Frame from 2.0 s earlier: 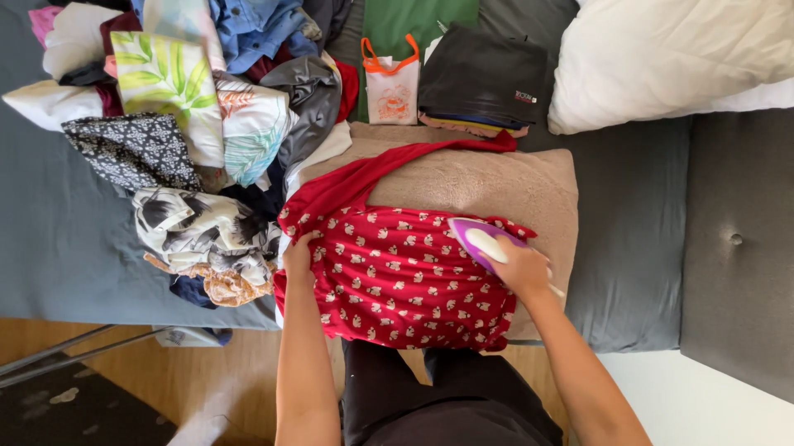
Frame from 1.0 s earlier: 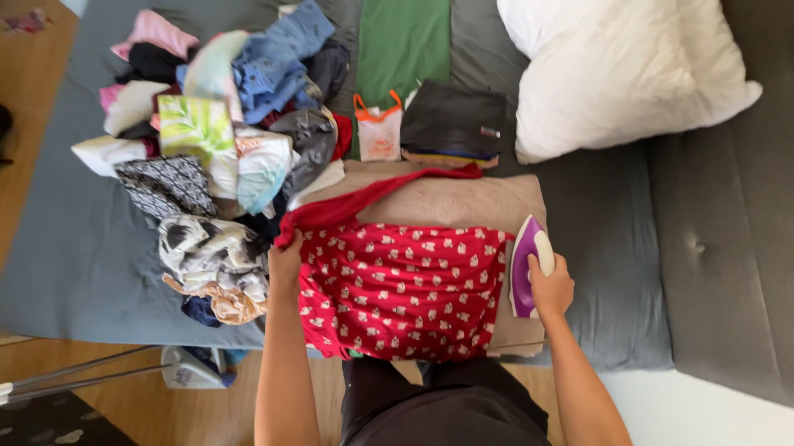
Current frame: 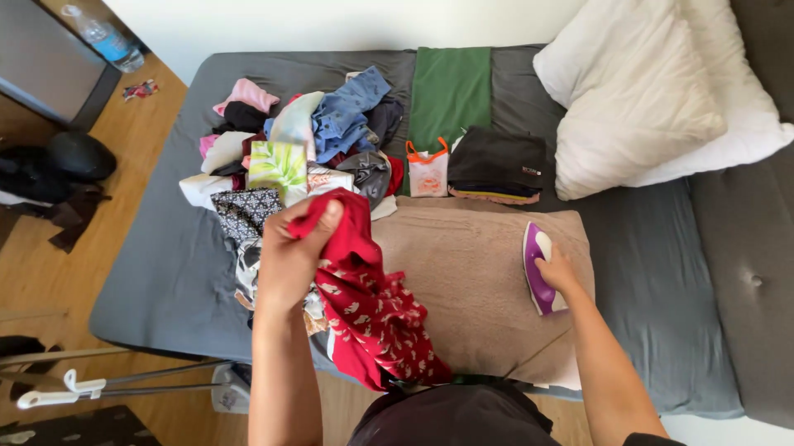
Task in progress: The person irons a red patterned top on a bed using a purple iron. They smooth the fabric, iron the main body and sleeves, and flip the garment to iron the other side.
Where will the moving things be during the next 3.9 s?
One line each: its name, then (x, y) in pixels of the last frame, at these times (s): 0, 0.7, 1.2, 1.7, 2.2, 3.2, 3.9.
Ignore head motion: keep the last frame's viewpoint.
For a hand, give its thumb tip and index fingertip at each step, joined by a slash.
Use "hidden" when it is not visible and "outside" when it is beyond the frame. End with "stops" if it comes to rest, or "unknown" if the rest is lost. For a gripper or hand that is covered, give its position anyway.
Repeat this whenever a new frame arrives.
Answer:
red patterned long-sleeve top: (366, 297) (347, 300) (261, 294) (305, 296) (285, 293) (382, 293) (370, 297)
purple and white iron: (542, 268) (540, 269) (540, 269) (540, 269) (540, 269) (535, 253) (406, 257)
left hand: (340, 201)/(345, 214) (319, 238)/(314, 265) (188, 239)/(190, 278) (276, 246)/(269, 281) (186, 251)/(194, 237) (381, 246)/(372, 250) (369, 239)/(366, 249)
right hand: (535, 259)/(554, 244) (368, 301)/(360, 289) (418, 277)/(412, 281) (353, 300)/(348, 261) (410, 304)/(392, 290) (535, 248)/(554, 242) (399, 267)/(408, 250)

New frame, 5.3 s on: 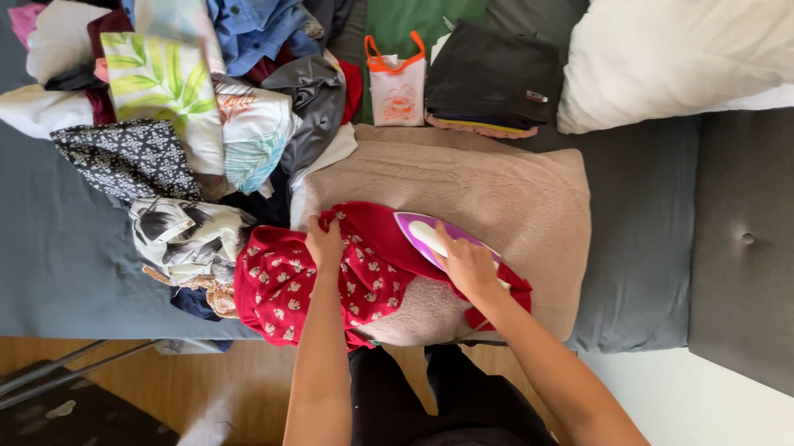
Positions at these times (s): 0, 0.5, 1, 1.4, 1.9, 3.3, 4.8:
red patterned long-sleeve top: (357, 269) (356, 277) (365, 281) (368, 276) (370, 269) (321, 281) (322, 268)
purple and white iron: (440, 245) (522, 227) (540, 233) (540, 233) (540, 233) (424, 272) (434, 272)
left hand: (336, 219)/(326, 217) (436, 278)/(421, 285) (422, 253)/(428, 256) (336, 249)/(349, 244) (352, 237)/(343, 232) (348, 258)/(348, 270) (343, 259)/(338, 278)
right hand: (433, 249)/(434, 223) (513, 227)/(526, 204) (466, 279)/(478, 249) (487, 325)/(488, 314) (510, 297)/(522, 290) (402, 275)/(404, 252) (418, 273)/(419, 242)

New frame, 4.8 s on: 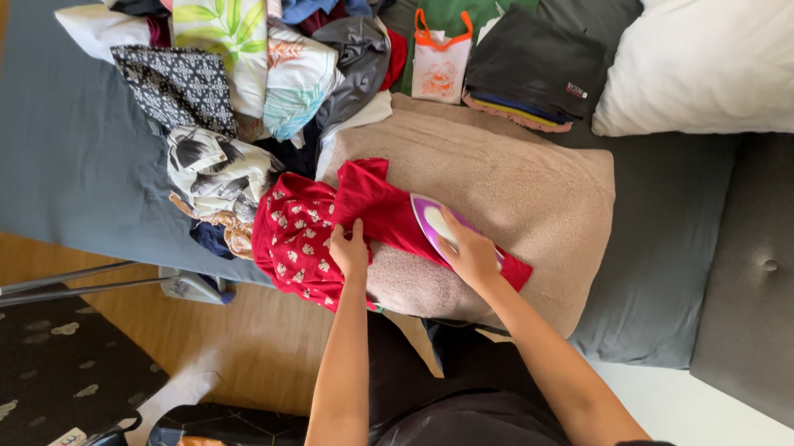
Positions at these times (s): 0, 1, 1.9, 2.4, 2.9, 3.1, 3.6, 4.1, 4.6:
red patterned long-sleeve top: (341, 225) (343, 222) (407, 275) (562, 282) (489, 254) (475, 256) (519, 261) (478, 261) (491, 270)
purple and white iron: (449, 232) (476, 232) (641, 300) stops
left hand: (362, 220)/(354, 238) (350, 226)/(347, 230) (506, 335)/(474, 311) (506, 339)/(524, 273) (375, 257)/(360, 237) (391, 272)/(375, 257) (472, 221)/(476, 213) (292, 202)/(409, 200) (456, 251)/(455, 209)
right hand: (433, 237)/(438, 207) (451, 238)/(452, 208) (473, 241)/(469, 238) (787, 179)/(763, 167) (587, 155)/(596, 149) (531, 175)/(543, 129) (449, 322)/(472, 258) (545, 285)/(537, 256) (540, 272)/(544, 257)

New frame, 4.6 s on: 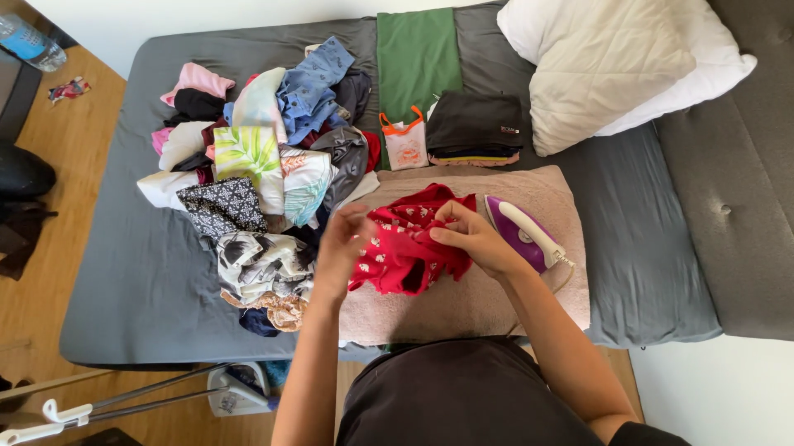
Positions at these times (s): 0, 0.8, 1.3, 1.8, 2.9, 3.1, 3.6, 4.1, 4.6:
red patterned long-sleeve top: (407, 242) (403, 250) (409, 244) (394, 247) (397, 227) (386, 170) (410, 236) (402, 246) (398, 256)
purple and white iron: (522, 234) (522, 234) (522, 234) (522, 234) (522, 234) (522, 234) (522, 234) (522, 234) (483, 228)
left hand: (375, 230)/(369, 206) (370, 218)/(365, 223) (335, 242)/(340, 223) (296, 225)/(301, 217) (317, 188)/(327, 178) (277, 102)/(284, 79) (353, 290)/(360, 292) (358, 314)/(350, 316) (348, 289)/(344, 298)
right hand: (436, 233)/(440, 225) (433, 253)/(441, 219) (503, 219)/(493, 176) (496, 240)/(493, 204) (534, 173)/(531, 175) (607, 105)/(603, 98) (506, 282)/(499, 282) (495, 298)/(496, 288) (486, 242)/(492, 221)

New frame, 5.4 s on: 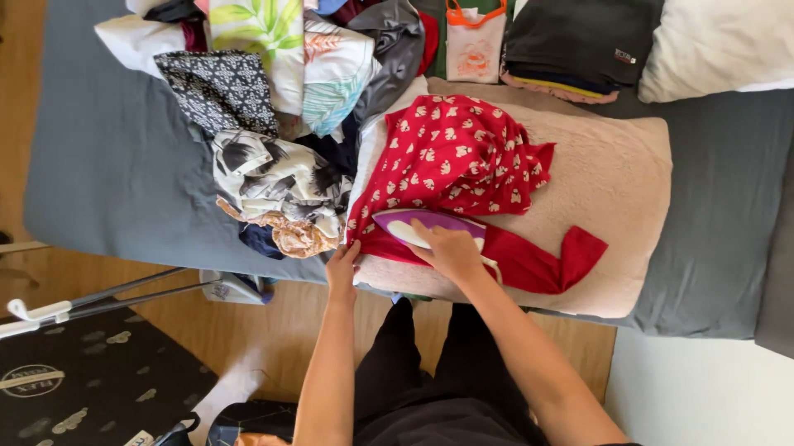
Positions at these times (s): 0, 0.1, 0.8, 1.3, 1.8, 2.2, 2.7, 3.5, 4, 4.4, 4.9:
red patterned long-sleeve top: (447, 180) (443, 180) (445, 173) (444, 173) (447, 160) (449, 166) (449, 174) (471, 181) (484, 181) (467, 173) (467, 173)
purple and white iron: (429, 232) (429, 231) (436, 248) (508, 265) (498, 234) (566, 292) (653, 279) (645, 258) (688, 258) (645, 266) (542, 252)
left hand: (359, 241)/(353, 243) (359, 242)/(354, 244) (359, 244)/(353, 243) (349, 238)/(343, 237) (398, 229)/(389, 229) (391, 222)/(391, 221) (380, 240)/(356, 251) (528, 244)/(527, 224) (607, 262)/(639, 230) (504, 237)/(502, 212) (452, 233)/(451, 222)
right hand: (412, 246)/(412, 222) (412, 245)/(412, 221) (423, 265)/(418, 244) (502, 277)/(508, 253) (482, 241)/(497, 220) (559, 295)/(576, 276) (654, 281)/(677, 271) (654, 260)/(669, 243) (695, 264)/(722, 249) (640, 280)/(641, 259) (533, 264)/(526, 245)

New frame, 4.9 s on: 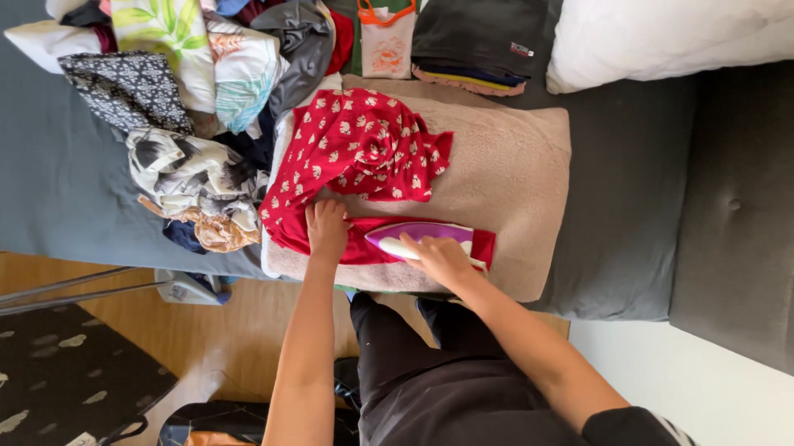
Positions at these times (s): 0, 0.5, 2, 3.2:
red patterned long-sleeve top: (354, 165) (354, 165) (355, 178) (371, 195)
purple and white iron: (422, 243) (516, 245) (521, 225) (521, 225)
left hand: (348, 227)/(344, 216) (365, 233)/(359, 215) (273, 226)/(283, 231) (140, 182)/(172, 166)
right hand: (410, 254)/(399, 235) (515, 241)/(535, 227) (431, 190)/(438, 186) (430, 238)/(469, 215)

